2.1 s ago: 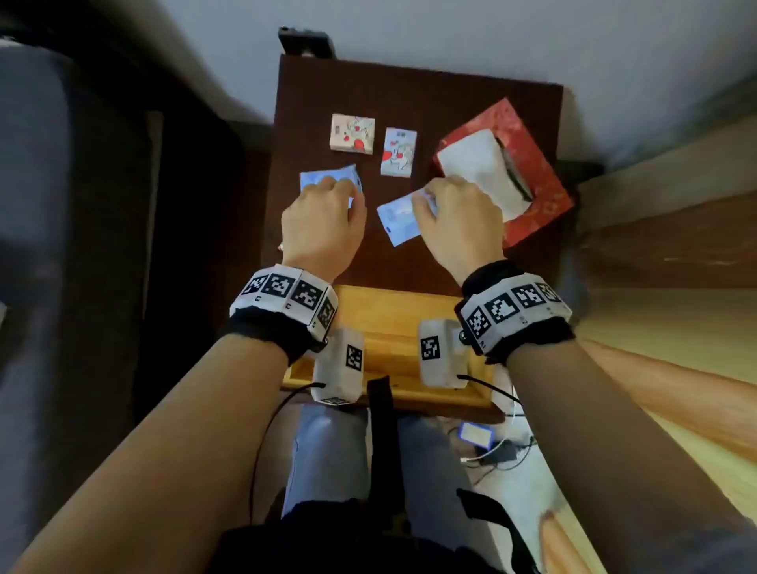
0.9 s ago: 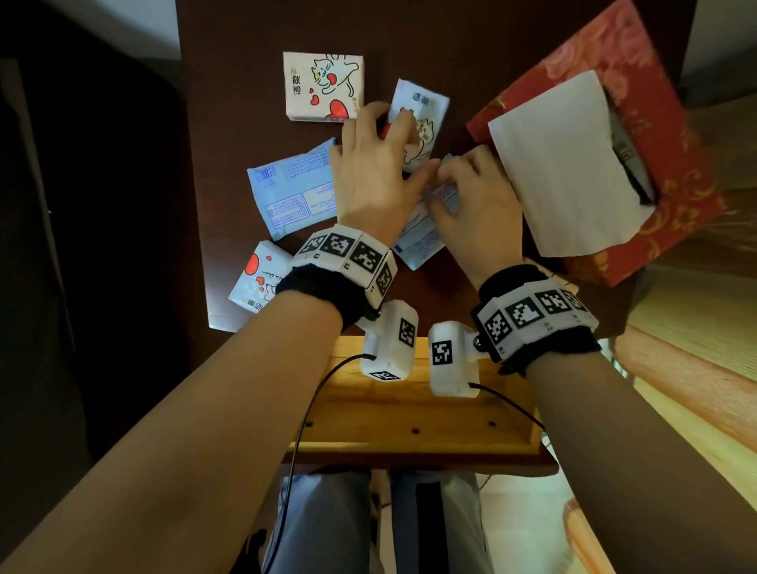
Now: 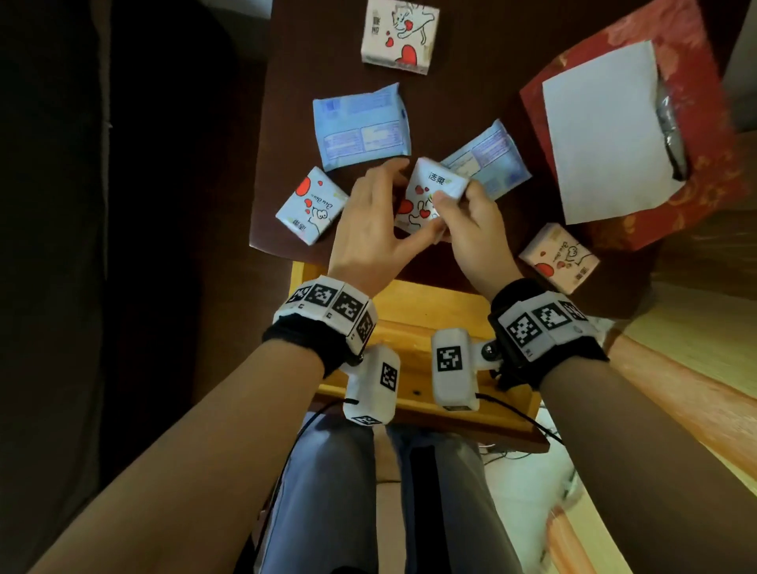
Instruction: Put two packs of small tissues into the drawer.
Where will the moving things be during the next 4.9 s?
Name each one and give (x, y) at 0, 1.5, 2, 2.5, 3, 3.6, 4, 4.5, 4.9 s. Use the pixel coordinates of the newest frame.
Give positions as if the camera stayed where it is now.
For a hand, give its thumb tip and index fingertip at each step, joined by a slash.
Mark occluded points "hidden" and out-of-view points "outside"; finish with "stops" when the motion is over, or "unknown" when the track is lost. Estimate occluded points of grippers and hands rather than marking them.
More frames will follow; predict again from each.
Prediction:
light blue pocket tissue pack: (431, 196) (403, 239) (410, 313) (390, 357) (382, 346) (380, 354) stops
light blue pocket tissue pack: (312, 206) (341, 233) (364, 313) (357, 355) (353, 341) (340, 360) (334, 355) (315, 347) (317, 344)
left hand: (441, 215)/(406, 165) (368, 252)/(312, 192) (371, 343)/(364, 277) (358, 373)/(358, 323) (350, 354)/(354, 314) (313, 332)/(322, 315) (289, 327)/(286, 311) (288, 328)/(289, 312) (288, 328)/(289, 323)
right hand: (435, 192)/(436, 185) (406, 229)/(410, 225) (416, 297)/(413, 287) (393, 352)/(397, 337) (382, 342)/(387, 333) (380, 350)/(393, 325) (347, 339)/(347, 319) (334, 335)/(333, 316) (388, 352)/(388, 329)

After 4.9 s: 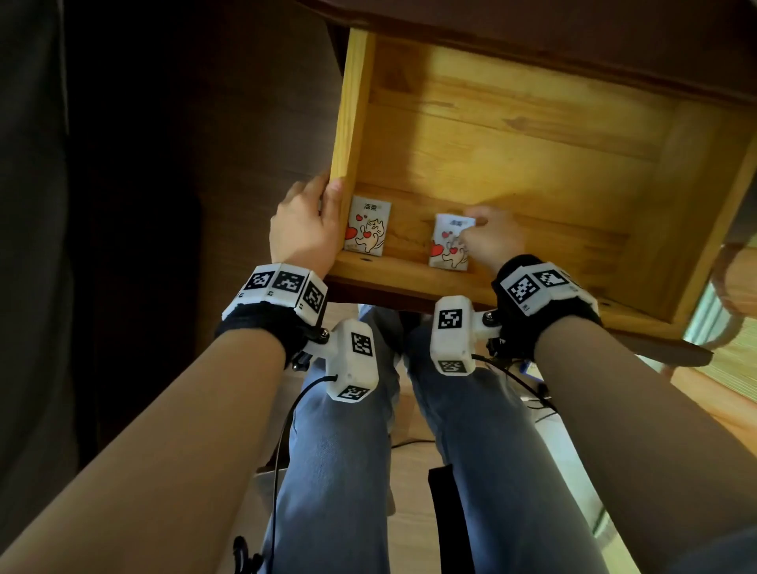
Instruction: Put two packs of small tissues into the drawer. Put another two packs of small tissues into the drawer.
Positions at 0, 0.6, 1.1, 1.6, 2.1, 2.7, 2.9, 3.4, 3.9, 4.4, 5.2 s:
light blue pocket tissue pack: (451, 241) (404, 234) stops
pale pink pocket tissue pack: outside outside outside outside (745, 37) outside outside outside outside outside (519, 190)
pale pink pocket tissue pack: outside outside outside outside outside outside outside outside outside outside (575, 206)
left hand: (336, 177)/(333, 186) (334, 175)/(333, 170) (365, 139)/(353, 137) (641, 30)/(626, 34) outside outside outside outside outside outside (526, 201)/(504, 130)
right hand: (467, 236)/(463, 211) (425, 232)/(418, 201) (484, 185)/(479, 167) outside outside outside outside outside outside outside (568, 222)/(563, 190)

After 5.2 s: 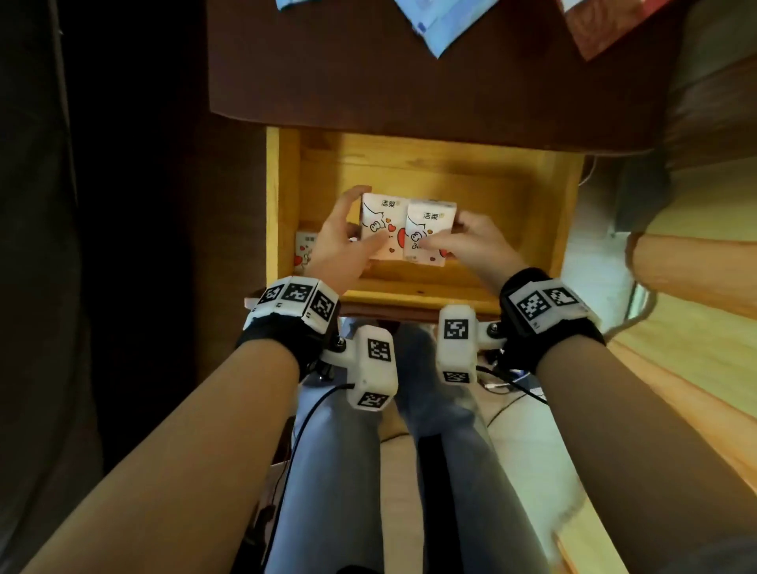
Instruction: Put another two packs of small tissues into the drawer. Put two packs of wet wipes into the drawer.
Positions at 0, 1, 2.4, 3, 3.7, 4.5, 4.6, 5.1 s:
pale pink pocket tissue pack: (384, 226) (372, 258) stops
pale pink pocket tissue pack: (429, 232) (422, 257) (401, 262) stops
blue wet wipes pack: (444, 17) (444, 17) (444, 17) (444, 17) (444, 17) (426, 25) (433, 38) (401, 22)
left hand: (387, 234)/(369, 187) (345, 245)/(350, 221) (338, 256)/(337, 230) (344, 231)/(352, 208) (429, 48)/outside (422, 49)/(413, 13) (427, 75)/(424, 26) (378, 35)/(371, 21)
right hand: (419, 244)/(421, 221) (421, 238)/(421, 214) (411, 258)/(402, 239) (420, 228)/(419, 216) (475, 50)/outside (421, 12)/(419, 26) (422, 16)/(417, 20) outside

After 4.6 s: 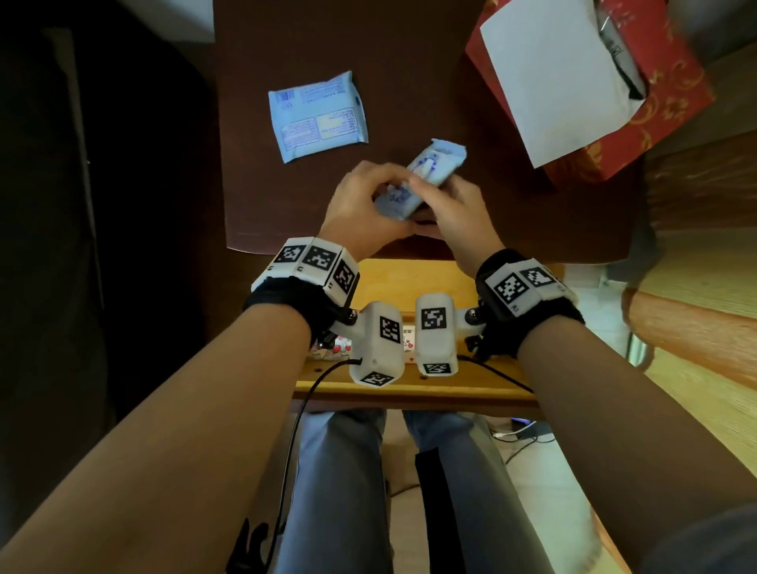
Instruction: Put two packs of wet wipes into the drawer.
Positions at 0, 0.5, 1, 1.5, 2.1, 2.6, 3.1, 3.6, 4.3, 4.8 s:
blue wet wipes pack: (421, 178) (399, 169) (393, 180) (408, 179) (425, 198) (425, 261) (411, 297) (402, 276) (394, 286) (392, 285)
blue wet wipes pack: (317, 116) (317, 116) (317, 116) (321, 112) (355, 180) (379, 266) (348, 309) (344, 286) (330, 302) (327, 296)
left hand: (418, 223)/(413, 181) (373, 193)/(366, 180) (359, 168)/(347, 134) (338, 133)/(315, 70) (360, 215)/(332, 160) (370, 300)/(364, 255) (350, 317)/(345, 309) (339, 295)/(334, 287) (284, 299)/(281, 285) (284, 305)/(286, 290)
right hand: (410, 179)/(406, 173) (395, 171)/(418, 144) (371, 186)/(395, 145) (383, 184)/(386, 172) (399, 207)/(400, 191) (404, 297)/(399, 282) (392, 326)/(392, 319) (390, 298)/(394, 285) (382, 303)/(388, 283) (337, 305)/(346, 258)

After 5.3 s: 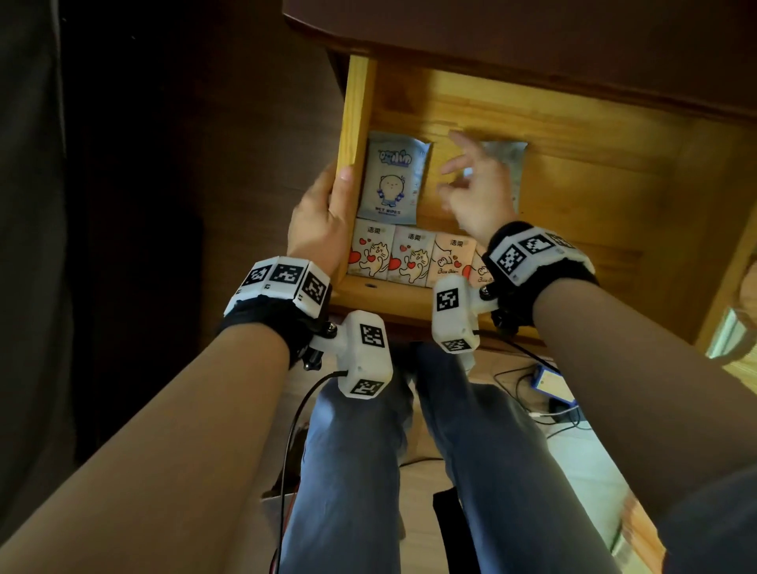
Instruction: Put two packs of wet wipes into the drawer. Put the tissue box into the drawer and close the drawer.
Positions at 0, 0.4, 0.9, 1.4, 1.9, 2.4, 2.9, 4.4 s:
blue wet wipes pack: (497, 178) (471, 179) (448, 187) stops
red tissue box: outside outside outside outside outside outside outside (594, 264)
left hand: (346, 164)/(342, 159) (343, 164)/(336, 146) (342, 166)/(335, 145) (344, 165)/(336, 141) (485, 108)/(471, 108) outside outside (741, 339)/(662, 358)
right hand: (437, 188)/(452, 134) (476, 210)/(514, 154) (443, 210)/(462, 149) (446, 215)/(478, 145) (593, 169)/(580, 157) outside outside outside

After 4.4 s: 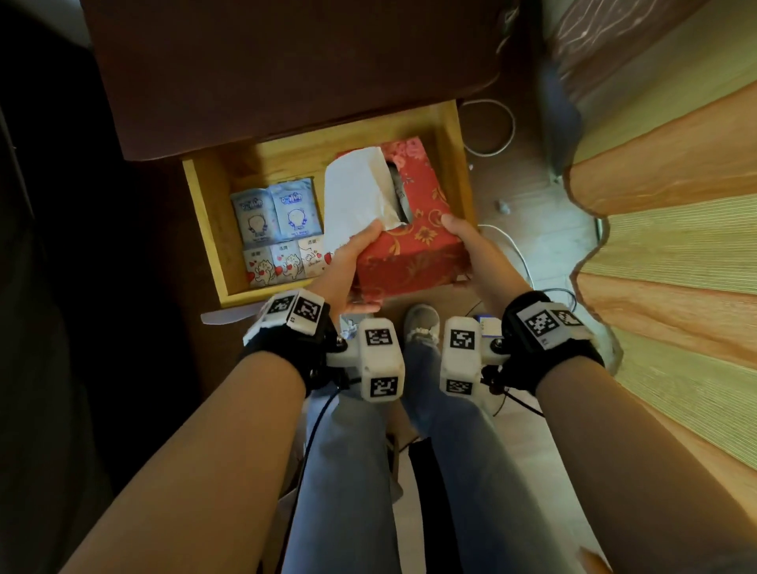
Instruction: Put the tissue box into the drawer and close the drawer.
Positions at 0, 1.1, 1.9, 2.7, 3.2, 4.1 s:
red tissue box: (396, 219) (413, 188) (416, 190) (411, 194) (411, 194) hidden
yellow wooden drawer: (331, 211) (331, 211) (331, 211) (334, 205) (322, 162) (326, 142)
left hand: (384, 225)/(389, 254) (418, 223)/(404, 228) (422, 214)/(396, 228) (327, 287)/(330, 303) (308, 227)/(315, 238) (277, 144)/(289, 163)
right hand: (438, 216)/(428, 224) (470, 190)/(463, 188) (464, 196)/(458, 195) (393, 280)/(392, 263) (378, 221)/(382, 207) (336, 129)/(359, 157)

